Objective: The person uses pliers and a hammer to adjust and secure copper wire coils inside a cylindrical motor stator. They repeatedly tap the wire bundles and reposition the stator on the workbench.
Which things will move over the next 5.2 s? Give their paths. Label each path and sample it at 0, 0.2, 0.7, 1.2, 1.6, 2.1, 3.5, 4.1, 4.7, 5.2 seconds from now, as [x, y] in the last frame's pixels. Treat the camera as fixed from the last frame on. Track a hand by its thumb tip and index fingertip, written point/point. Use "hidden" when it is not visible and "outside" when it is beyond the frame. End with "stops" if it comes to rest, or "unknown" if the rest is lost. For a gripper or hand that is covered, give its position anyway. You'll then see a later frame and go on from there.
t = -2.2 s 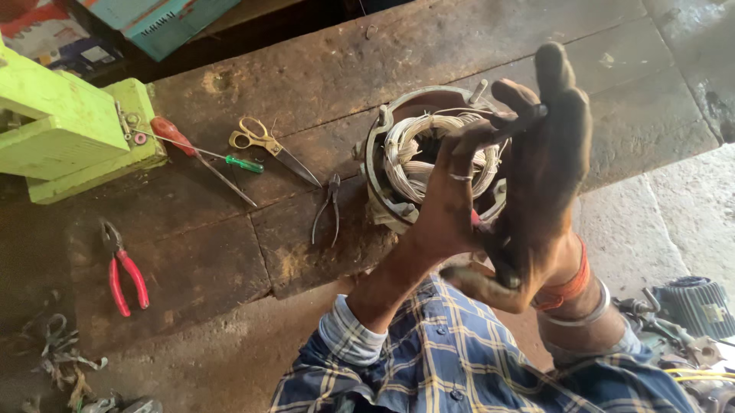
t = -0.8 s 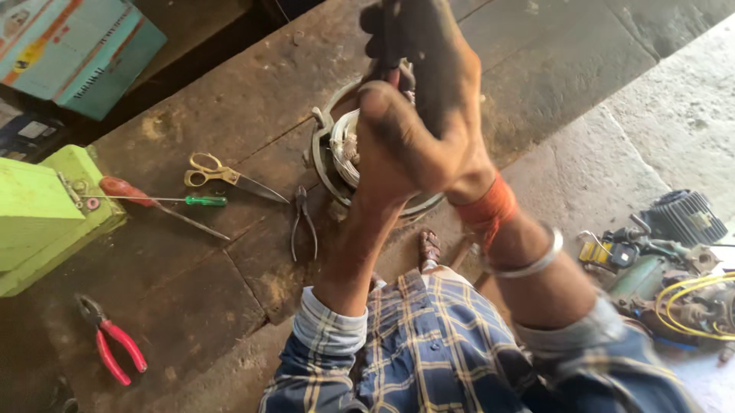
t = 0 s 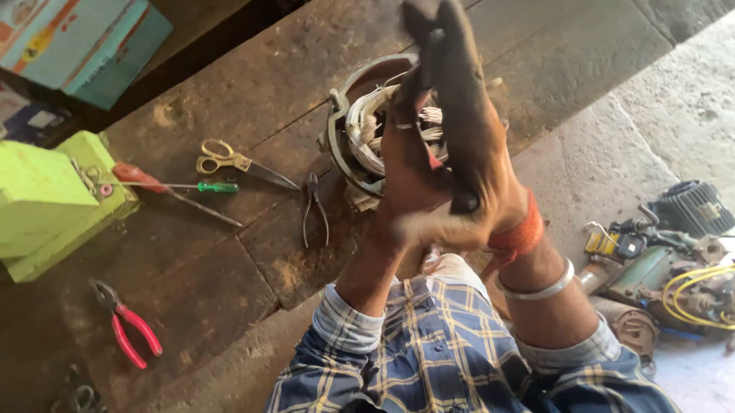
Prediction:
round motor stator with wire coils: [396, 128] [396, 128] [396, 128] [396, 128] [396, 128] [399, 118] [384, 112] [378, 105] [376, 94] [382, 114]
large cable cutter with long red handles: [432, 149] [424, 137] [423, 141] [446, 98] [430, 178] [437, 200] [470, 146] hidden hidden hidden
left hand: [465, 137]/[420, 70] [411, 100]/[424, 66] [465, 137]/[399, 78] [478, 81]/[445, 43] [375, 147]/[363, 87] [388, 140]/[390, 79] [415, 116]/[400, 123] [414, 73]/[407, 112] [369, 52]/[383, 85] outside/[410, 50]
right hand: [428, 241]/[466, 44] [419, 210]/[450, 27] [391, 226]/[432, 51] [436, 66]/[451, 51] [484, 238]/[457, 227] [424, 262]/[423, 228] [448, 151]/[485, 88] [396, 113]/[413, 33] [399, 105]/[432, 49] [400, 108]/[434, 65]

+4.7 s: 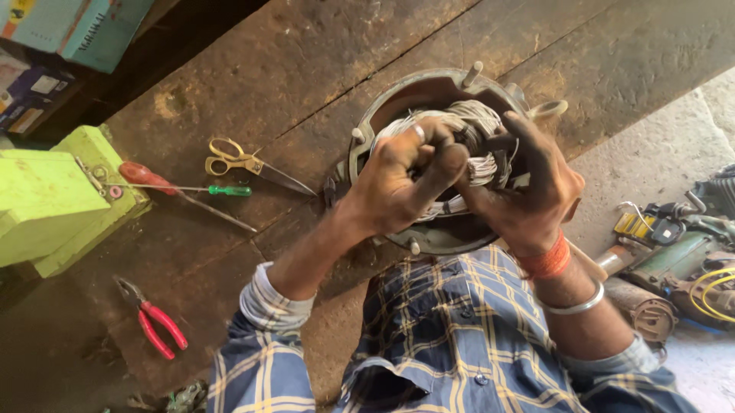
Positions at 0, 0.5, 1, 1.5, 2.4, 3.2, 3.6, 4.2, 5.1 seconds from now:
round motor stator with wire coils: [439, 161] [439, 169] [435, 152] [446, 155] [452, 172] [453, 162] [454, 165] [443, 167] [447, 154]
left hand: [449, 156]/[451, 156] [548, 138]/[501, 159] [323, 270]/[283, 220] [425, 223]/[408, 190] [477, 209]/[468, 140] [456, 213]/[454, 124] [455, 209]/[458, 126] [468, 196]/[445, 121] [451, 168]/[429, 165]
right hand: [461, 162]/[514, 110] [463, 167]/[512, 124] [466, 146]/[516, 115] [480, 145]/[545, 95] [477, 206]/[486, 198] [479, 214]/[511, 140] [499, 209]/[520, 135] [468, 203]/[482, 97] [519, 196]/[545, 171]

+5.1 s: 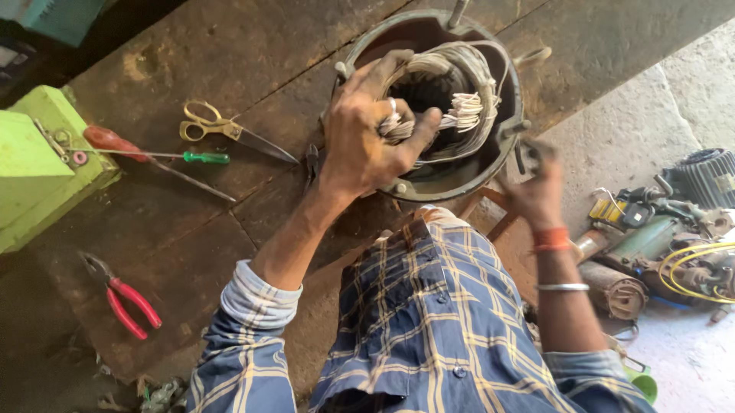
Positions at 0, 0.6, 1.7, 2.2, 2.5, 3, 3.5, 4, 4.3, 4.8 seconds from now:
large cable cutter with long red handles: [519, 155] [576, 118] [432, 138] [441, 140] [439, 142] [477, 163] [463, 190] [458, 171] [436, 168] [487, 168]
left hand: [434, 121]/[412, 120] [403, 129]/[354, 101] [409, 110]/[388, 48] [428, 159]/[410, 21] [424, 165]/[410, 21] [472, 241]/[431, 70] [517, 168]/[469, 104] [537, 157]/[452, 72] [505, 150]/[442, 101] [526, 129]/[503, 95]
right hand: [501, 167]/[526, 141] [577, 104]/[615, 94] [498, 270]/[500, 245] [430, 305]/[458, 268] [437, 301]/[458, 269] [498, 307]/[596, 95] [464, 264]/[442, 146] [453, 256]/[505, 12] [428, 286]/[435, 56] [584, 217]/[545, 175]

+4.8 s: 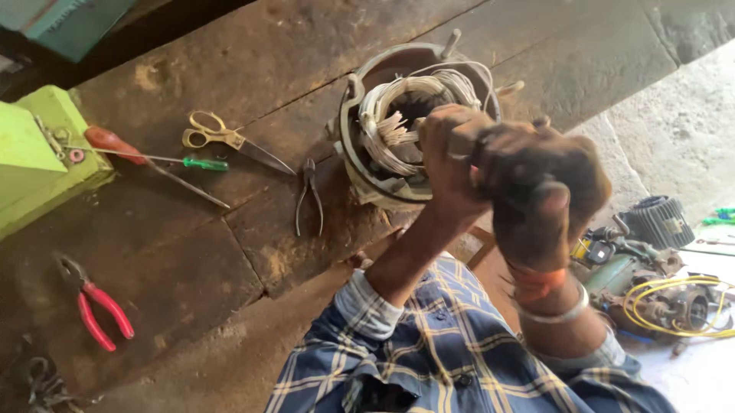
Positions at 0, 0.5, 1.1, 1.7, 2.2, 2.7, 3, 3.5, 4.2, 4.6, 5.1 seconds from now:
round motor stator with wire coils: [420, 124] [420, 124] [431, 117] [436, 117] [440, 126] stops
large cable cutter with long red handles: [475, 172] [472, 196] [431, 193] [598, 198] [520, 137] [481, 108] [484, 108] [488, 107] [490, 98] [491, 104] [497, 114]
left hand: [508, 145]/[489, 113] [395, 155]/[379, 51] [398, 130]/[403, 59] [428, 129]/[424, 66] [400, 129]/[375, 68] [470, 165]/[444, 137] [442, 163]/[439, 142] [420, 165]/[421, 131] [442, 159]/[419, 150] [428, 168]/[426, 160] [242, 58]/outside
right hand: [560, 202]/[526, 174] [562, 252]/[509, 208] [458, 248]/[456, 246] [562, 247]/[569, 239] [500, 171]/[501, 157] [481, 150]/[486, 131] [485, 145]/[492, 120] [480, 137]/[484, 132] [483, 132]/[488, 117] [479, 135]/[487, 130] [477, 135]/[483, 116]

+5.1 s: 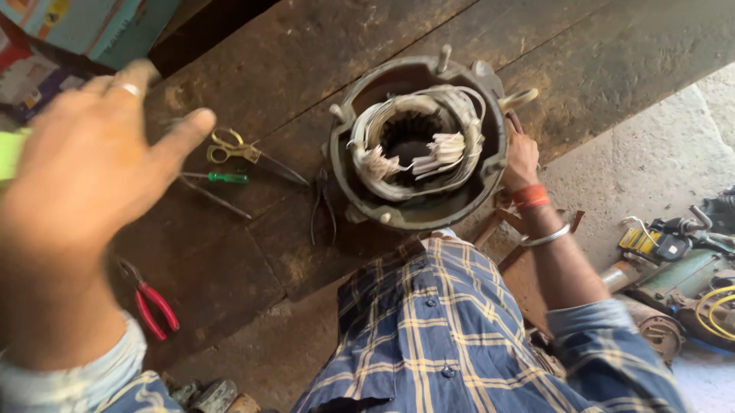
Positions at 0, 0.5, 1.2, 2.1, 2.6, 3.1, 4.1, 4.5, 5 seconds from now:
round motor stator with wire coils: [418, 143] [421, 145] [402, 109] [383, 138] [387, 139] [397, 137] [386, 122] stops
large cable cutter with long red handles: [509, 115] [487, 147] stops
small bare-metal diagonal cutters: [322, 206] [322, 206] [322, 206] [322, 206] [322, 206] [322, 206] [323, 202] [288, 238] [449, 231]
left hand: [201, 123]/[151, 76] [343, 99]/[361, 116] [444, 271]/[431, 198] [347, 174]/[321, 143] [445, 104]/[431, 96] [383, 191]/[385, 81] [339, 213]/[317, 202] [300, 232]/[295, 232] [435, 210]/[434, 150]
right hand: [489, 138]/[495, 117] [483, 214]/[488, 169] outside [431, 159]/[428, 92] [432, 162]/[436, 101] [432, 163]/[439, 92] [551, 185]/[546, 184] [443, 229]/[438, 221] [413, 281]/[440, 280]

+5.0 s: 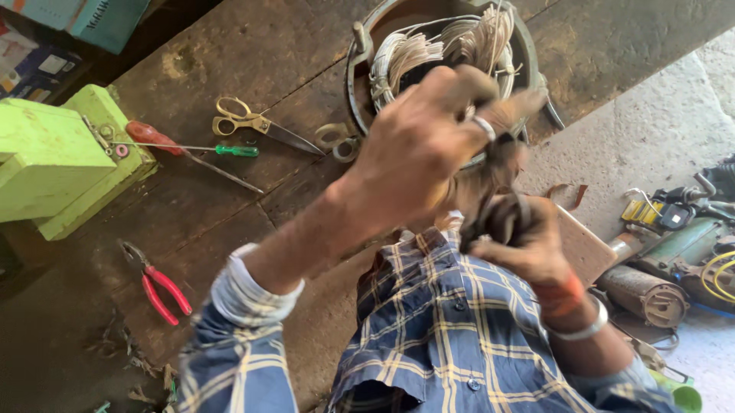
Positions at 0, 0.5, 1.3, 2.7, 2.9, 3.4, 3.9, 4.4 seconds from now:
round motor stator with wire coils: [442, 71] [456, 82] [467, 97] [439, 94] [435, 89] [438, 91] [442, 91] [447, 91]
small bare-metal diagonal cutters: [501, 195] [611, 190] [489, 210] [476, 189] [475, 178] [479, 182] [513, 168] [503, 176]
left hand: [520, 164]/[524, 94] [474, 154]/[476, 144] [508, 128]/[498, 106] [424, 194]/[434, 128] [425, 190]/[431, 124] [422, 191]/[430, 117] [431, 193]/[449, 119] [439, 194]/[451, 120]
right hand: [465, 250]/[495, 247] [580, 225]/[580, 214] [548, 270]/[478, 227] [486, 225]/[459, 217] [473, 212]/[462, 216] [455, 229]/[480, 237] [536, 196]/[549, 165] [549, 227]/[527, 179]

